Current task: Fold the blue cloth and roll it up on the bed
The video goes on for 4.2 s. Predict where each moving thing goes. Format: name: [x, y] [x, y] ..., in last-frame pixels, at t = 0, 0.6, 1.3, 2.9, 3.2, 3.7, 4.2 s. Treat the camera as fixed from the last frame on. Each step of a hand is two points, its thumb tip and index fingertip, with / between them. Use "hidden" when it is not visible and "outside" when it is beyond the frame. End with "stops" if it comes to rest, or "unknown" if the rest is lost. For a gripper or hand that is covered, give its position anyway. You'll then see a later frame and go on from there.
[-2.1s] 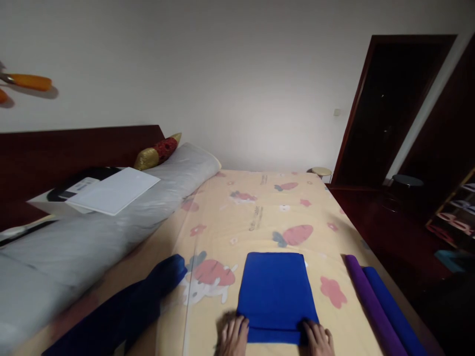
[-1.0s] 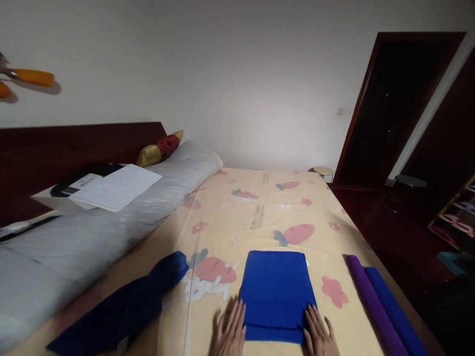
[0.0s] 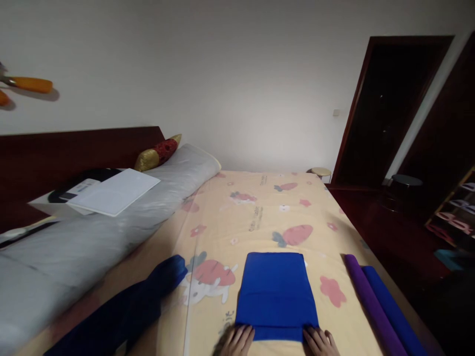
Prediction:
left hand: [242, 345]/[254, 331] [234, 328]/[242, 320] [248, 322]/[257, 311] [240, 328]/[254, 313] [242, 322]/[253, 311] [262, 329]/[272, 321] [247, 330]/[260, 314]

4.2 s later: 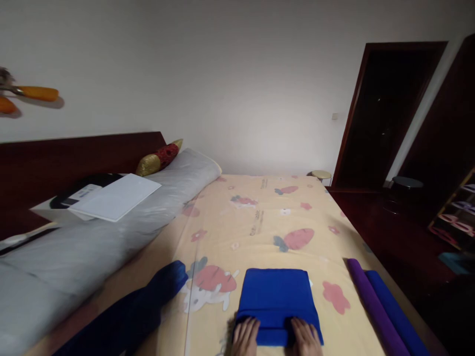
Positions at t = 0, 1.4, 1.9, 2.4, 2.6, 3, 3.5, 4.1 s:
left hand: [249, 338]/[262, 321] [256, 327]/[259, 309] [267, 331]/[273, 312] [241, 335]/[246, 321] unknown
right hand: [296, 341]/[287, 322] [285, 331]/[282, 313] [277, 333]/[273, 316] [313, 335]/[307, 320] unknown

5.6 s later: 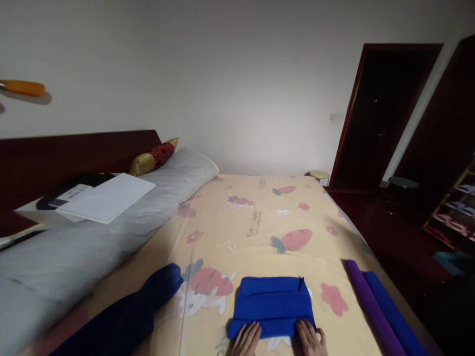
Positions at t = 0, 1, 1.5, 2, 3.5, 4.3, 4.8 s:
left hand: [242, 350]/[263, 328] [244, 326]/[251, 309] [251, 324]/[256, 305] [264, 320]/[268, 302] [261, 328]/[267, 310] [246, 312]/[248, 295] [249, 334]/[258, 312]
right hand: [302, 341]/[294, 326] [296, 326]/[296, 310] [294, 322]/[292, 309] [283, 316]/[283, 302] [283, 327]/[281, 310] [303, 310]/[300, 300] [299, 331]/[293, 315]

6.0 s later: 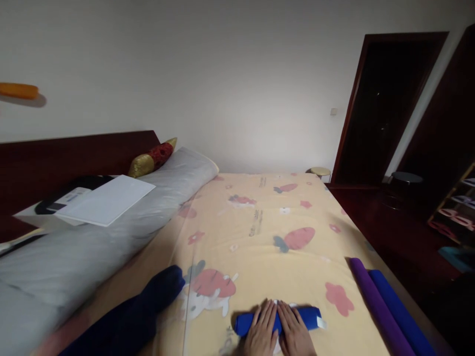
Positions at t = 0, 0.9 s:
left hand: [276, 331]/[278, 307] [252, 330]/[256, 304]
right hand: [285, 334]/[277, 309] [305, 323]/[298, 300]

